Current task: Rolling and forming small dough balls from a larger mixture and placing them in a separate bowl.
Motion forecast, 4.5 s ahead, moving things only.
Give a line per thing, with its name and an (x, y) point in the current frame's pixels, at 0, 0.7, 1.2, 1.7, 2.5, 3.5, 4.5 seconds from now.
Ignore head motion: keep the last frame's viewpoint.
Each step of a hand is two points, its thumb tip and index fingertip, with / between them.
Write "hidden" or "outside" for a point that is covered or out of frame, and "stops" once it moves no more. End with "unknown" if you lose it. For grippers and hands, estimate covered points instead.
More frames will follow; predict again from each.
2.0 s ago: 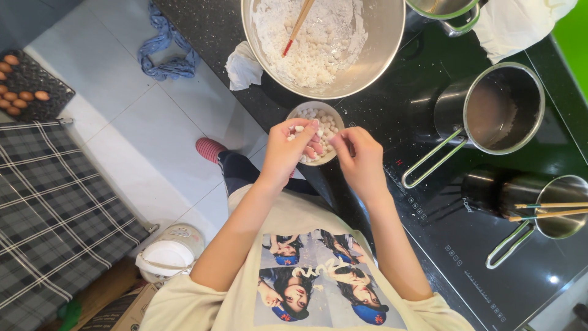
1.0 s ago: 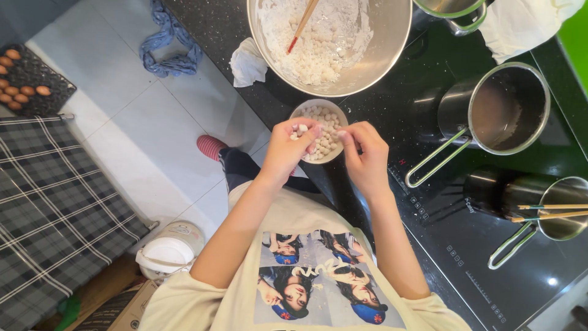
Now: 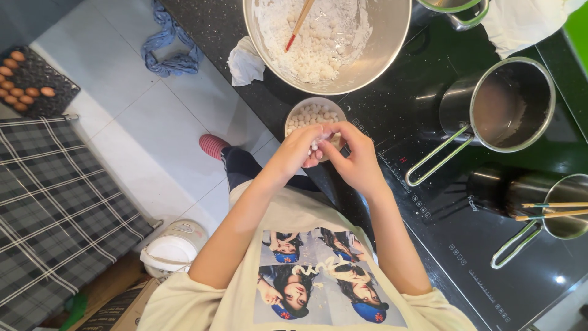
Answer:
handful of small white dough balls: (315, 144) (323, 135) (315, 133) (306, 125) (309, 141) (324, 132) (334, 134)
left hand: (318, 127)/(335, 135) (321, 129)/(326, 129) (318, 124)/(315, 135) (308, 124)/(311, 117) (313, 121)/(326, 120) (324, 135)/(329, 125) (329, 141)/(330, 132)
right hand: (324, 143)/(324, 132) (329, 142)/(327, 132) (322, 142)/(323, 125) (340, 128)/(337, 132) (317, 143)/(322, 132) (326, 139)/(331, 133) (345, 142)/(347, 137)

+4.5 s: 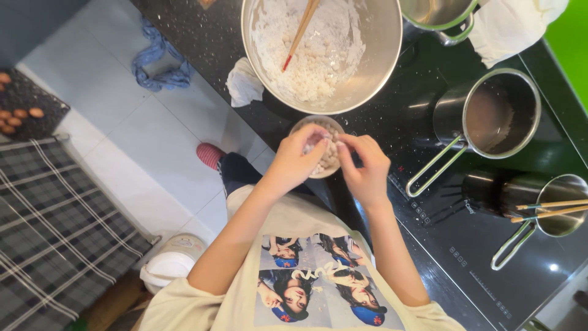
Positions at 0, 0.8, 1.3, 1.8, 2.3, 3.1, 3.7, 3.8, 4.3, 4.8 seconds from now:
handful of small white dough balls: hidden (328, 87) (348, 89) (334, 96) (326, 107) (322, 133) (302, 130) (304, 128) (317, 140) (315, 145)
left hand: (324, 144)/(324, 135) (330, 129)/(330, 124) (305, 73)/(317, 59) (318, 77)/(337, 76) (317, 79)/(349, 81) (334, 110)/(348, 102) (323, 116)/(328, 114) (317, 113)/(327, 113) (310, 114)/(336, 119) (321, 125)/(336, 122)
right hand: (339, 144)/(341, 139) (327, 100)/(323, 85) (359, 74)/(343, 80) (371, 81)/(344, 78) (359, 108)/(357, 86) (342, 129)/(344, 114) (351, 128)/(350, 127) (344, 134)/(344, 126) (333, 137)/(335, 120) (337, 131)/(337, 118)

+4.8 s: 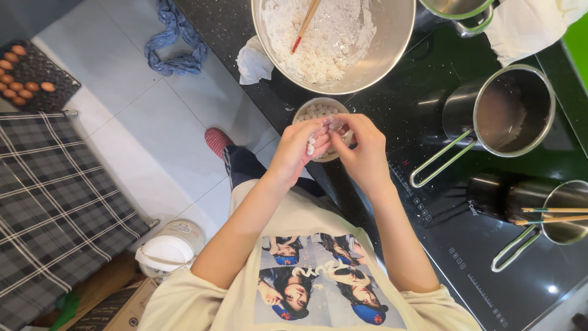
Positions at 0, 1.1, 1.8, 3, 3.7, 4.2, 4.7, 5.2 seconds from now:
handful of small white dough balls: (311, 144) (338, 138) (323, 124) (334, 131) (306, 139) (325, 135) (311, 133) (325, 133)
left hand: (318, 125)/(334, 122) (331, 133)/(337, 129) (319, 125)/(318, 118) (324, 131)/(321, 125) (305, 118)/(320, 116) (330, 140)/(331, 123) (312, 135)/(313, 127) (319, 135)/(318, 129)
right hand: (332, 132)/(334, 119) (347, 129)/(346, 133) (339, 132)/(342, 126) (336, 133)/(338, 127) (332, 144)/(337, 127) (330, 139)/(326, 136) (351, 130)/(343, 143) (331, 137)/(326, 130)

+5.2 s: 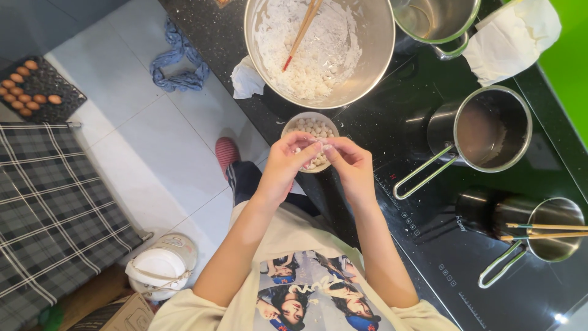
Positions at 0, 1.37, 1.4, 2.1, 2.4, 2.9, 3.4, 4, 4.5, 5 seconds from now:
handful of small white dough balls: (322, 145) (303, 148) (304, 149) (313, 158) hidden hidden hidden hidden hidden hidden
small white dough piece: hidden hidden hidden hidden hidden hidden (349, 127) (348, 128) (341, 138) (360, 170)
left hand: (317, 147)/(316, 141) (297, 132)/(307, 129) (297, 132)/(307, 129) (308, 154)/(310, 141) (321, 174)/(323, 151) (322, 173)/(329, 165) (322, 146)/(329, 131) (339, 129)/(341, 127) (340, 143)/(343, 133) (357, 168)/(354, 166)
right hand: (328, 149)/(323, 142) (319, 153)/(322, 140) (317, 154)/(321, 141) (312, 167)/(316, 155) (333, 174)/(335, 161) (352, 134)/(344, 125) (350, 134)/(347, 131) (356, 141)/(362, 124) (362, 161)/(367, 148) (361, 179)/(368, 167)

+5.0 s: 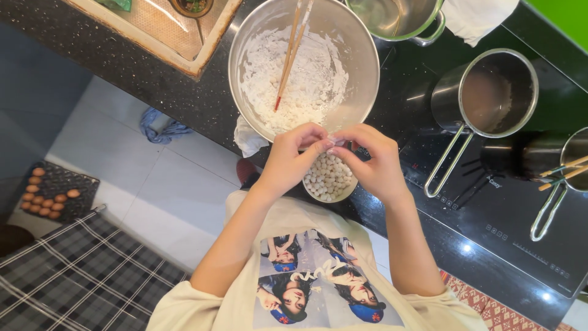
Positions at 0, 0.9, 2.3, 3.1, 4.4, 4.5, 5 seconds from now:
small white dough clump: hidden (324, 124) (320, 118) (331, 171) hidden hidden hidden
left hand: (328, 142)/(327, 141) (303, 146)/(299, 128) (313, 123)/(316, 107) (328, 175)/(325, 168) (285, 117)/(288, 111) (289, 115)/(292, 108) (261, 98)/(277, 94)
right hand: (333, 150)/(335, 136) (327, 128)/(325, 117) (331, 120)/(321, 108) (335, 180)/(334, 171) (313, 136)/(311, 125) (318, 133)/(315, 121) (317, 114)/(316, 100)

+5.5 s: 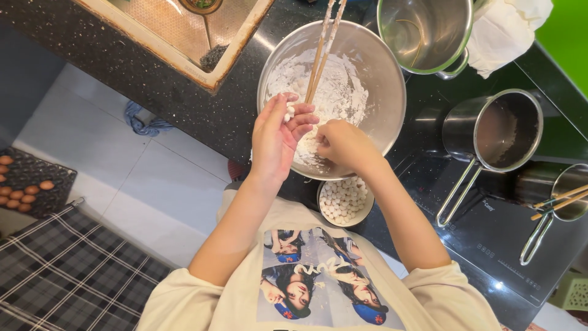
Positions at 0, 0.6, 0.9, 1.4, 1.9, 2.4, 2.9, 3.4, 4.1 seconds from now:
pair of red-tipped wooden chopsticks: (322, 54) (322, 54) (322, 54) (322, 54) (322, 54) (322, 54) (316, 62) (275, 60) (275, 63)
handful of small white dough balls: (289, 112) (288, 116) (287, 118) (290, 118) (302, 118) (317, 123) (278, 111) stops
left hand: (279, 97)/(294, 98) (283, 100)/(293, 102) (282, 102)/(291, 102) (284, 102)/(293, 102) (297, 105)/(307, 103) (308, 108)/(325, 107) (276, 96)/(285, 98) (276, 103)/(282, 101) (279, 101)/(288, 95)
right hand: (322, 151)/(324, 144) (338, 125)/(339, 126) (333, 127)/(345, 124) (336, 137)/(332, 128) (348, 131)/(346, 125) (354, 118)/(353, 104) (313, 122)/(306, 112) (292, 116)/(289, 84) (326, 108)/(325, 99)

